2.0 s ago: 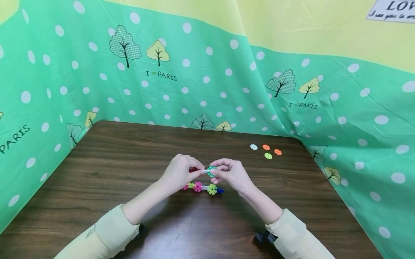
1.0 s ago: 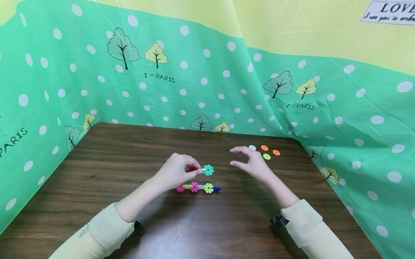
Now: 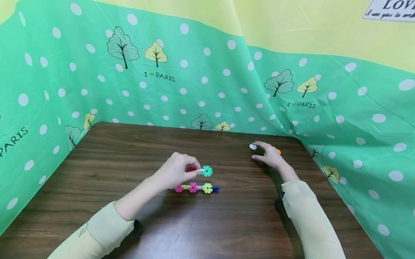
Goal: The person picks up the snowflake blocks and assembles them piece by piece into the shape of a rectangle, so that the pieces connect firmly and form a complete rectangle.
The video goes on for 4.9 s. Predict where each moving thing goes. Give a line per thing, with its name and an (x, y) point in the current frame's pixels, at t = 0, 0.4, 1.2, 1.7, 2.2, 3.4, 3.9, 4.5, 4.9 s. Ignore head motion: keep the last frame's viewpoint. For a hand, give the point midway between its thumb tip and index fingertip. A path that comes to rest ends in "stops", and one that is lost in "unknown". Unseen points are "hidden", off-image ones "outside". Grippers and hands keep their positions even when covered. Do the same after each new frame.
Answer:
white snowflake block: (253, 147) (253, 146) (249, 148) (248, 150) (249, 151) (234, 143) (224, 157) (216, 170) (216, 171)
right hand: (260, 151) (260, 150) (258, 150) (256, 149) (257, 151) (242, 144) (231, 159) (222, 172) (222, 174)

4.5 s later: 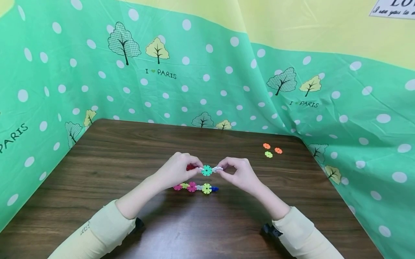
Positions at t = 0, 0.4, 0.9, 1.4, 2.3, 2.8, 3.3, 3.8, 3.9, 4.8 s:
multicolored snowflake block frame: (189, 181) (189, 181) (189, 181) (190, 182) (185, 173) (182, 175) (179, 177) (185, 185) (186, 186) (193, 191)
white snowflake block: (217, 169) (217, 170) (215, 171) (216, 171) (203, 147) (195, 148) (190, 152) (184, 155) (182, 156) (185, 162)
yellow-green snowflake block: (268, 154) (268, 154) (268, 154) (268, 154) (268, 154) (268, 154) (269, 156) (266, 157) (266, 157) (251, 152)
left hand: (209, 172) (209, 172) (210, 173) (211, 173) (199, 154) (191, 154) (186, 159) (184, 165) (183, 165) (188, 167)
right hand: (224, 171) (223, 173) (221, 175) (221, 174) (258, 157) (273, 157) (273, 156) (270, 157) (270, 157) (255, 152)

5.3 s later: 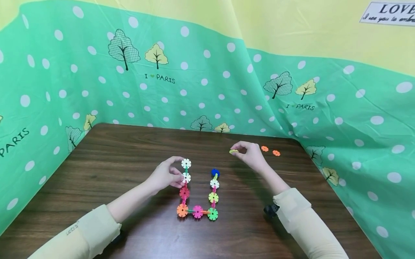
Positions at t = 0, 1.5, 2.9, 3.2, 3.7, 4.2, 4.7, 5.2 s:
multicolored snowflake block frame: (198, 193) (209, 183) (208, 187) (209, 187) (206, 185) (202, 183) stops
white snowflake block: (186, 164) (198, 155) (194, 160) (194, 160) (190, 159) (186, 158) stops
yellow-green snowflake block: (233, 152) (205, 156) (201, 160) (201, 159) (197, 159) (193, 157) stops
left hand: (190, 168) (202, 160) (200, 161) (201, 160) (196, 160) (192, 158) stops
right hand: (238, 152) (211, 156) (206, 161) (208, 160) (230, 152) (257, 147) (267, 149) (269, 150)

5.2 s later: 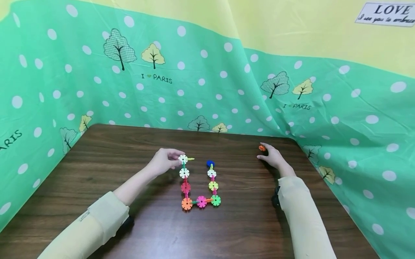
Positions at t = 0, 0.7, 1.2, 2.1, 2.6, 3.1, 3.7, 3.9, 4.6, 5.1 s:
orange snowflake block: (262, 148) (258, 153) (257, 155) (242, 147) (231, 145) (216, 150) (203, 155) stops
right hand: (266, 150) (266, 153) (261, 155) (248, 147) (237, 143) (221, 148) (208, 153) stops

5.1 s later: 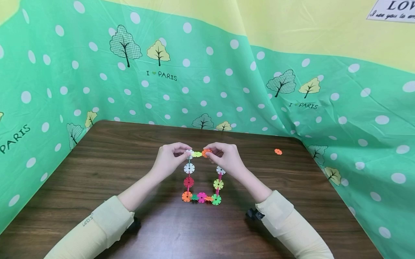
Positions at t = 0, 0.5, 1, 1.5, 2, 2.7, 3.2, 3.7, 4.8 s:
orange snowflake block: (278, 151) (278, 151) (278, 151) (278, 151) (278, 151) (278, 151) (278, 151) (278, 151) (277, 160)
right hand: (211, 153) (209, 154) (208, 154) (211, 154) (231, 149) (269, 143) (280, 149) (283, 154) (282, 158)

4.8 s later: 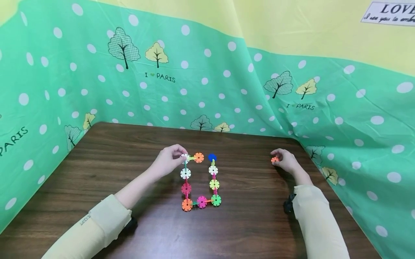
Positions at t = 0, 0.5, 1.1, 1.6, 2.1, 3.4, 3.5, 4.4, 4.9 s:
orange snowflake block: (275, 160) (268, 157) (259, 146) (244, 144) (227, 149) (208, 158) stops
left hand: (193, 157) (192, 155) (196, 155) (199, 157) (199, 158) (201, 160) stops
right hand: (280, 159) (273, 157) (263, 148) (248, 147) (232, 152) (214, 160) (214, 160) (214, 159) (219, 159)

